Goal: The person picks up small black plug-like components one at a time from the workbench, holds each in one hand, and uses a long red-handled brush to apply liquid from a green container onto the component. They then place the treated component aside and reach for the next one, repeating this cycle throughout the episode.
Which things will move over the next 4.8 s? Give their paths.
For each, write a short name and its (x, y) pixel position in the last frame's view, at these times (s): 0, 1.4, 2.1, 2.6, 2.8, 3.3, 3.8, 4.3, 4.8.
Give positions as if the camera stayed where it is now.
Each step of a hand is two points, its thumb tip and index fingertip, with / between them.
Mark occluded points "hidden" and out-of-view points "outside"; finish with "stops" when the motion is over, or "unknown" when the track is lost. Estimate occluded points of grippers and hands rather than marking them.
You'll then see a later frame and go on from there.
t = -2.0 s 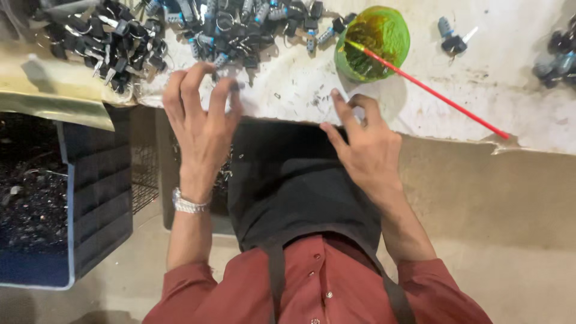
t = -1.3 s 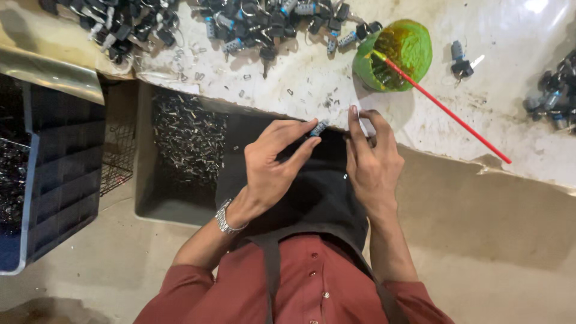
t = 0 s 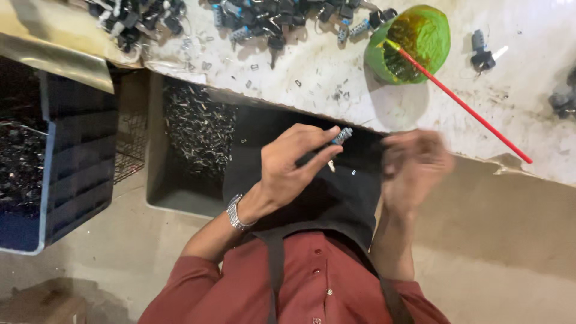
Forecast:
red-handled brush: (459, 101) (475, 116) (455, 97) stops
lock cylinder with black keys: (338, 140) (273, 121) hidden hidden hidden hidden hidden hidden hidden
lock cylinder with black keys: hidden hidden (244, 48) (296, 115) (288, 113) (336, 140) (334, 136) (341, 148) (343, 145)
left hand: (337, 147)/(334, 127) (280, 125)/(270, 110) (245, 64)/(223, 36) (285, 101)/(287, 75) (292, 118)/(253, 79) (334, 149)/(287, 132) (327, 136)/(307, 86) (330, 148)/(318, 102) (337, 154)/(348, 138)
right hand: (406, 128)/(409, 128) (483, 132)/(472, 122) (336, 130)/(352, 99) (362, 113)/(364, 102) (378, 116)/(380, 109) (351, 143)/(357, 136) (349, 143)/(356, 139) (353, 151)/(360, 148) (409, 129)/(417, 116)

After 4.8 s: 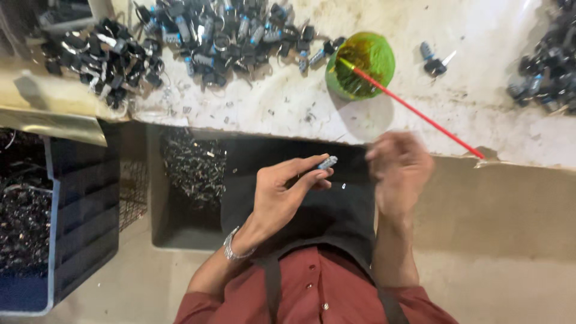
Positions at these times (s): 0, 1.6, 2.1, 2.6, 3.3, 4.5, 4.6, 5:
red-handled brush: (411, 108) (415, 110) (414, 106) (414, 106) (414, 106) (414, 108) (411, 113) (400, 146)
lock cylinder with black keys: hidden hidden hidden (241, 106) (323, 158) (298, 137) (303, 139) (308, 133)
left hand: (319, 173)/(327, 157) (258, 155)/(249, 137) (258, 69)/(256, 54) (240, 100)/(235, 92) (324, 167)/(314, 150) (300, 148)/(295, 130) (301, 148)/(296, 129) (310, 142)/(301, 123)
right hand: (380, 141)/(385, 129) (413, 120)/(416, 109) (339, 153)/(347, 129) (337, 128)/(335, 121) (336, 160)/(340, 154) (425, 113)/(415, 103) (423, 120)/(415, 109) (434, 162)/(423, 149)

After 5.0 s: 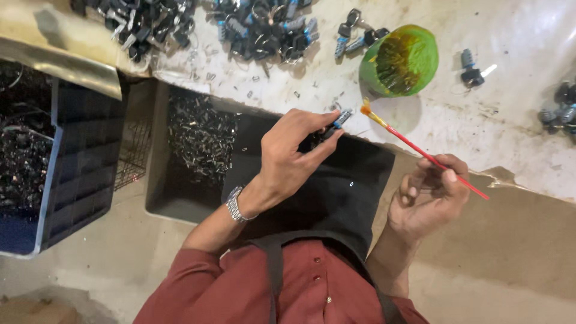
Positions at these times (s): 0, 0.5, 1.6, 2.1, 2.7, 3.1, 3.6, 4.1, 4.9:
red-handled brush: (425, 153) (419, 154) (452, 112) (452, 112) (452, 112) (450, 135) (436, 156) (461, 131) (449, 113)
lock cylinder with black keys: hidden hidden (328, 134) (349, 157) (345, 149) (324, 123) (334, 129) (261, 128) hidden
left hand: (336, 133)/(332, 111) (336, 138)/(332, 117) (332, 139)/(322, 119) (347, 163)/(343, 152) (343, 157)/(340, 138) (330, 134)/(324, 114) (334, 137)/(329, 118) (278, 134)/(268, 117) (289, 82)/(277, 68)
right hand: (455, 175)/(445, 161) (463, 175)/(449, 163) (365, 154)/(369, 149) (358, 156)/(365, 155) (423, 139)/(436, 125) (488, 151)/(467, 139) (457, 178)/(446, 162) (467, 140)/(464, 130) (335, 112)/(355, 81)

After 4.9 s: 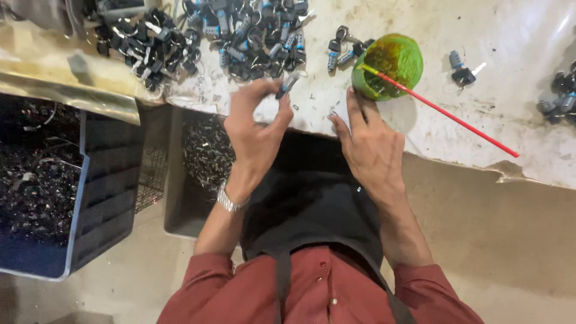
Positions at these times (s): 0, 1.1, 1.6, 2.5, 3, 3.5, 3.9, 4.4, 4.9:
red-handled brush: (440, 111) (440, 111) (440, 111) (441, 149) (442, 114) (447, 109) stops
lock cylinder with black keys: (286, 86) (349, 159) (324, 135) (331, 132) hidden hidden hidden hidden hidden
lock cylinder with black keys: (351, 53) (351, 53) (351, 53) (351, 53) (351, 53) (307, 62) (306, 139) (321, 149) (328, 144)
left hand: (286, 95)/(274, 84) (348, 166)/(347, 149) (330, 147)/(328, 122) (337, 143)/(329, 122) (305, 126)/(303, 108) (307, 74)/(303, 61) (302, 136)/(306, 125) (323, 158)/(317, 139) (329, 156)/(321, 137)
right hand: (332, 120)/(349, 90) (359, 158)/(366, 156) (446, 130)/(455, 114) (467, 168)/(449, 155) (442, 116)/(431, 112) (341, 131)/(342, 106) (367, 144)/(367, 140) (355, 130)/(356, 126) (357, 131)/(358, 131)

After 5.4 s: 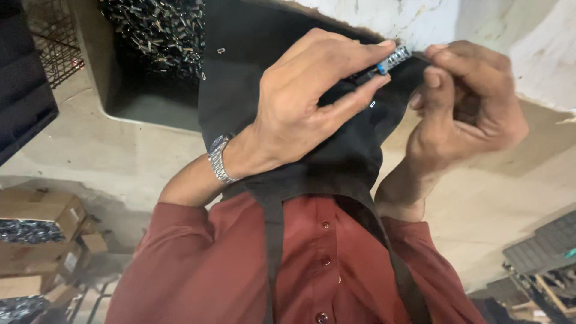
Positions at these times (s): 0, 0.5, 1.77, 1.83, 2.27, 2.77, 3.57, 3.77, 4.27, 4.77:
red-handled brush: hidden hidden (506, 81) (512, 90) outside outside outside outside outside outside
lock cylinder with black keys: (389, 62) (410, 74) (409, 39) (404, 41) (239, 14) hidden hidden hidden hidden hidden
lock cylinder with black keys: hidden hidden hidden hidden hidden hidden (394, 92) (391, 101) (392, 115) (369, 53)
left hand: (381, 80)/(384, 46) (381, 91)/(395, 68) (388, 58)/(399, 18) (386, 58)/(397, 18) (262, 37)/(238, 5) unknown
right hand: (438, 58)/(443, 56) (409, 79)/(429, 83) (542, 116)/(521, 98) (545, 123)/(522, 104) outside (378, 45)/outside (405, 92)/(420, 91) (403, 90)/(421, 89) (461, 78)/(481, 68) outside

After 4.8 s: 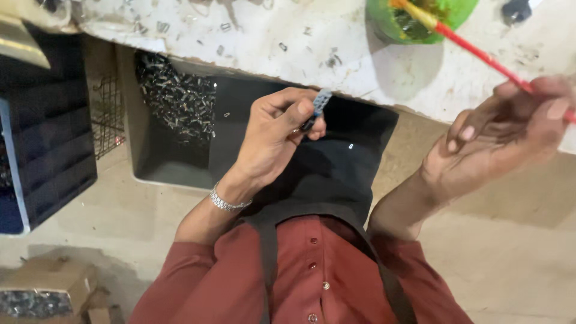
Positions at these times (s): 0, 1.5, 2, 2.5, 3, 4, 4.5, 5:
red-handled brush: (495, 65) (487, 59) (487, 59) (487, 59) (487, 59) (487, 59) (487, 85) (422, 109)
lock cylinder with black keys: hidden hidden (271, 74) (277, 77) (313, 104) (335, 119) (316, 74) (320, 80)
left hand: (307, 102)/(323, 99) outside (280, 84)/(261, 59) (283, 91)/(270, 64) (316, 115)/(306, 90) (330, 128)/(325, 110) (317, 93)/(308, 64) (325, 89)/(316, 63)
right hand: (563, 118)/(526, 95) (354, 102)/(362, 89) (353, 87)/(359, 79) (341, 103)/(347, 82) (364, 102)/(373, 104) (408, 99)/(417, 107) (556, 110)/(505, 101) (478, 131)/(453, 121)

